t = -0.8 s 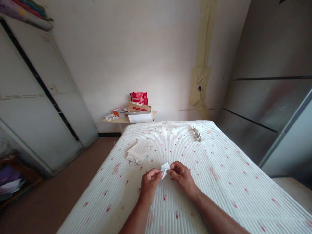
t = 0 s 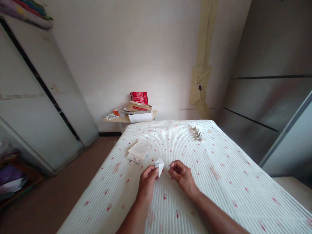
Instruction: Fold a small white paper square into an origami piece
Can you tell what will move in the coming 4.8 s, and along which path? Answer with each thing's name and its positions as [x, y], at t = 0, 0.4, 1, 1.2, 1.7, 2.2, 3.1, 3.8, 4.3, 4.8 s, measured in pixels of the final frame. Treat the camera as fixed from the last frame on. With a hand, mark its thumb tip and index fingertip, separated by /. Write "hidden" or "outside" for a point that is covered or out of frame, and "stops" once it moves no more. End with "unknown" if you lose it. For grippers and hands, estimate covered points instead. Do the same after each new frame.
small folded white origami paper: [160, 166] [166, 169] [165, 175] stops
left hand: [158, 169]/[159, 170] [164, 173]/[163, 175] [162, 173]/[160, 166] [163, 174]/[162, 166] [159, 188]/[162, 186] [161, 185]/[162, 191] [161, 181]/[161, 185] [161, 182]/[161, 181] [161, 181]/[160, 182] [161, 184]/[160, 182]
right hand: [169, 171]/[172, 170] [169, 169]/[170, 167] [174, 174]/[168, 167] [173, 178]/[164, 175] [166, 184]/[169, 186] [171, 184]/[170, 187] [171, 180]/[171, 184] [172, 180]/[171, 182] [170, 181]/[170, 180] [174, 180]/[171, 179]

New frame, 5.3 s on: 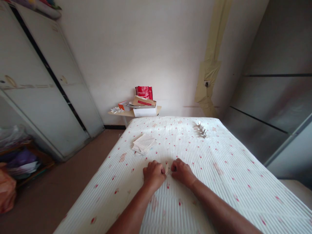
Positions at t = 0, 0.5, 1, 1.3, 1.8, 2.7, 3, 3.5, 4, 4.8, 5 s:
small folded white origami paper: [168, 170] [167, 170] [167, 169] [167, 170] [168, 174] [168, 169] [168, 170] [164, 175] [163, 172] [163, 168] [162, 168]
left hand: [162, 175]/[163, 174] [159, 174]/[163, 175] [164, 175]/[163, 175] [160, 175]/[162, 175] [164, 178]/[166, 174] [161, 179]/[166, 178] [161, 177]/[163, 178] [159, 175]/[158, 177] [162, 175]/[160, 172] [162, 172]/[161, 165] [160, 171]/[161, 164]
right hand: [176, 173]/[173, 172] [176, 173]/[173, 172] [174, 173]/[173, 172] [177, 172]/[173, 171] [178, 172]/[172, 172] [172, 168]/[171, 162] [172, 170]/[170, 161] [172, 175]/[164, 170] [170, 171]/[166, 172] stops

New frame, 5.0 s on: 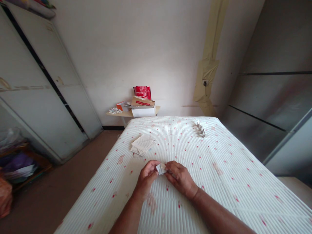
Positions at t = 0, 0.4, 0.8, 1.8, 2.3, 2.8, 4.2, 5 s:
left hand: [159, 172]/[160, 165] [157, 171]/[159, 169] [156, 172]/[157, 174] [158, 173]/[161, 175] [163, 175]/[161, 176] [163, 176]/[161, 173] stops
right hand: [168, 173]/[165, 172] [167, 176]/[165, 170] [169, 172]/[167, 170] [170, 168]/[169, 161] [169, 168]/[168, 165] stops

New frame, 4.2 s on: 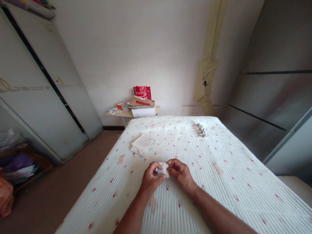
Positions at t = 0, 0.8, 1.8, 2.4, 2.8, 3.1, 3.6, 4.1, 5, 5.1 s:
left hand: [163, 176]/[161, 171] [163, 176]/[161, 171] [158, 173]/[162, 164] [158, 170]/[162, 165] [157, 170]/[161, 165] [159, 175]/[162, 168] [160, 169]/[160, 167] [162, 170]/[161, 170] [162, 171]/[164, 171] [164, 173]/[164, 172]
right hand: [168, 169]/[168, 166] [168, 170]/[167, 166] [167, 169]/[167, 165] [168, 172]/[167, 160] [170, 173]/[163, 166] [169, 170]/[165, 169] [166, 169]/[166, 170] [167, 168]/[165, 169] [164, 173]/[169, 173] [164, 173]/[170, 173]

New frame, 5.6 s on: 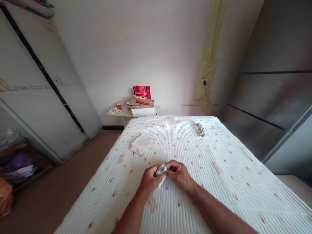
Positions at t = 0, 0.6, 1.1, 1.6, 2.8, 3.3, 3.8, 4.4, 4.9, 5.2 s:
small folded white origami paper: [162, 174] [164, 175] [160, 173] [162, 173] [164, 172] [165, 172] [165, 173] [167, 175] stops
left hand: [164, 175]/[165, 172] [163, 178]/[166, 177] [164, 173]/[164, 169] [164, 174]/[165, 168] [161, 166]/[162, 169] [162, 167]/[161, 170] [164, 170]/[162, 171] [165, 175]/[164, 172] [165, 177]/[169, 160] [161, 178]/[170, 172]
right hand: [165, 172]/[167, 172] [167, 167]/[170, 169] [163, 172]/[165, 171] [163, 170]/[166, 173] [166, 165]/[168, 170] [165, 166]/[168, 170] [164, 168]/[167, 170] [166, 164]/[167, 168] [172, 166]/[171, 169] [171, 166]/[171, 169]

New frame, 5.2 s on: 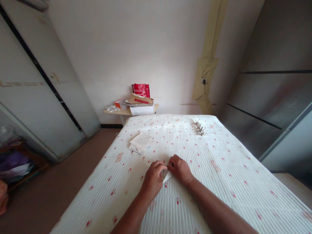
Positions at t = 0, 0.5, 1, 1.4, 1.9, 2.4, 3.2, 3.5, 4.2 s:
left hand: [160, 176]/[169, 171] [169, 194]/[172, 177] [169, 196]/[171, 177] [168, 196]/[171, 177] [168, 196]/[171, 177] [167, 199]/[172, 179] [165, 205]/[171, 186] [165, 205]/[170, 186] [156, 180]/[166, 176]
right hand: [170, 164]/[170, 167] [170, 165]/[172, 164] [175, 160]/[176, 160] [172, 173]/[173, 171] [174, 157]/[175, 158] [171, 166]/[168, 168] [169, 167]/[168, 166] [174, 162]/[171, 162] [174, 173]/[169, 174]

